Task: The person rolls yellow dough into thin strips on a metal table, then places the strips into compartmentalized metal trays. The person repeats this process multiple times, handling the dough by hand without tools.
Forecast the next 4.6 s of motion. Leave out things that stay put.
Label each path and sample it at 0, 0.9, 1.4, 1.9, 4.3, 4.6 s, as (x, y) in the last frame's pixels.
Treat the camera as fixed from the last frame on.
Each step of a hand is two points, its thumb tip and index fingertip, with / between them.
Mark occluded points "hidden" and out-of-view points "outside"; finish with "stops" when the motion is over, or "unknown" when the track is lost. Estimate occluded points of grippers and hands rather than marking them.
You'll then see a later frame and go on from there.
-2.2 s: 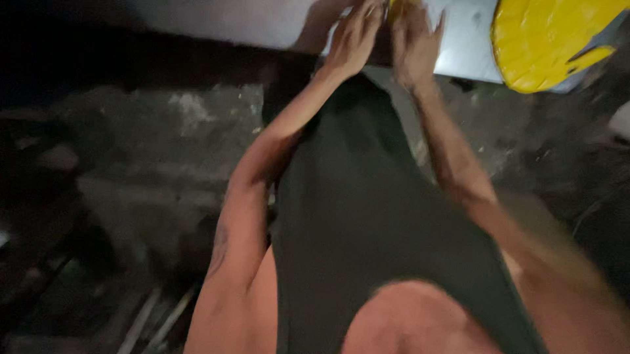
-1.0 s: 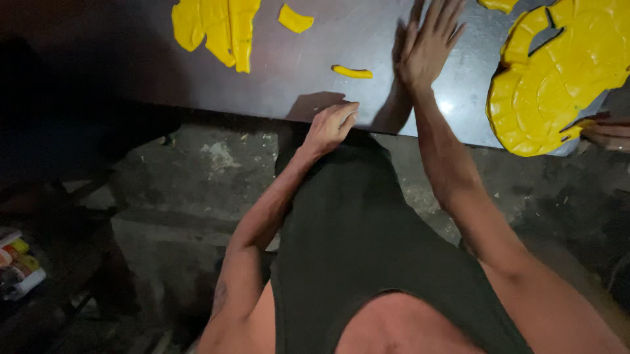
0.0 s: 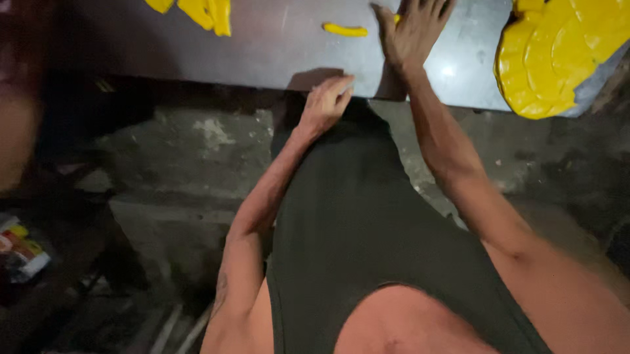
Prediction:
yellow dough strip: (345, 30) (351, 50) (354, 58) (354, 58) hidden hidden
yellow dough strip: (406, 20) (346, 61) (355, 65) (355, 66) hidden hidden
left hand: (349, 92)/(350, 78) (332, 60)/(327, 55) unknown
right hand: (377, 9)/outside (361, 56)/(361, 50) (372, 60)/(375, 59) (368, 67)/(371, 49) (371, 3)/outside (306, 20)/(315, 11)

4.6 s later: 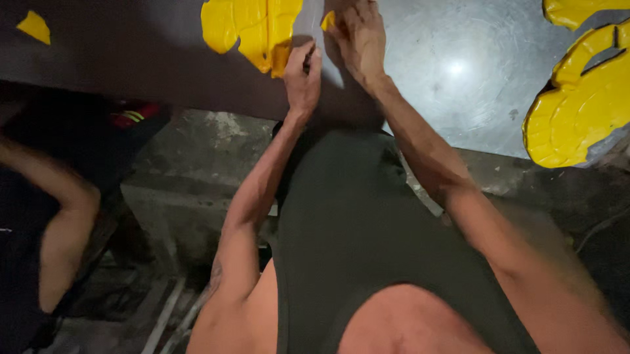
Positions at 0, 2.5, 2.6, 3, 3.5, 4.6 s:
small yellow dough piece: (332, 21) (383, 74) (377, 45) (377, 51) (376, 63) (376, 63)
left hand: (319, 51)/(314, 41) (333, 74)/(326, 60) (311, 70)/(304, 57) (265, 47)/(258, 36) unknown
right hand: (332, 25)/(342, 17) (381, 34)/(387, 31) (386, 18)/(391, 19) (373, 23)/outside (359, 48)/(369, 22) (365, 76)/(368, 60)

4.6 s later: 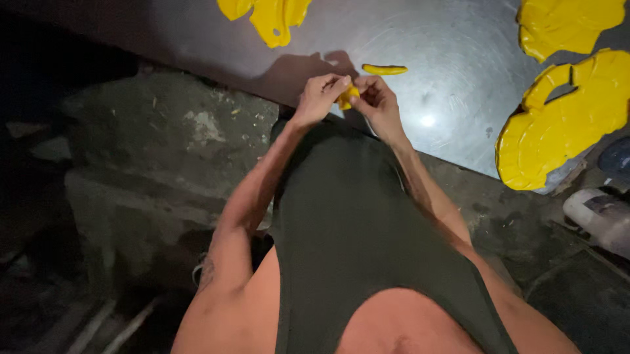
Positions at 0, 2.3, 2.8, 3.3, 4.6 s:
small yellow dough piece: (385, 70) (385, 70) (385, 70) (385, 70) (372, 94)
small yellow dough piece: (348, 96) hidden (380, 88) (381, 93) (359, 90)
left hand: (342, 80)/(341, 76) (382, 112)/(388, 87) (341, 114)/(343, 99) (358, 111)/(359, 91) unknown

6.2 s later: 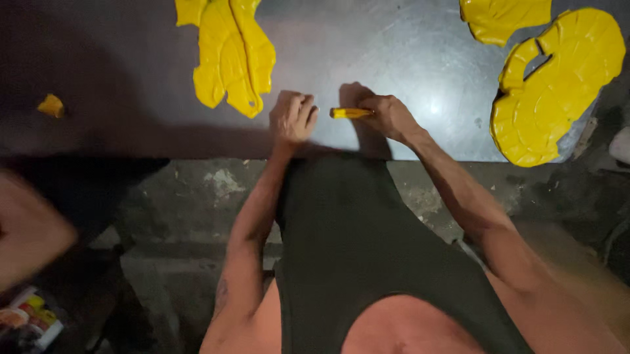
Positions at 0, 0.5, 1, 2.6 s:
left hand: (318, 109)/(312, 96) (324, 141)/(320, 130) (323, 151)/(321, 140) (228, 78)/(221, 78)

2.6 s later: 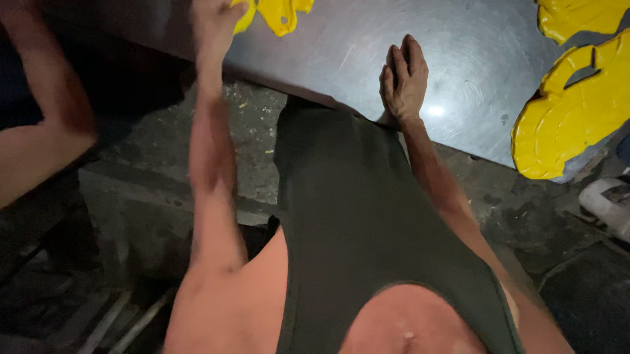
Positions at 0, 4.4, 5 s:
small yellow dough piece: (242, 14) (371, 82) (378, 74)
right hand: (387, 67)/(394, 45) (372, 85)/(394, 63) (321, 63)/(318, 49)

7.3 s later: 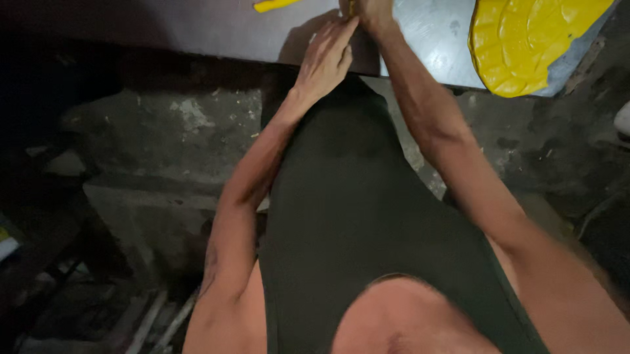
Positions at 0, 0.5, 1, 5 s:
left hand: (349, 43)/(358, 13) (311, 58)/(313, 36) (316, 48)/(307, 14) outside

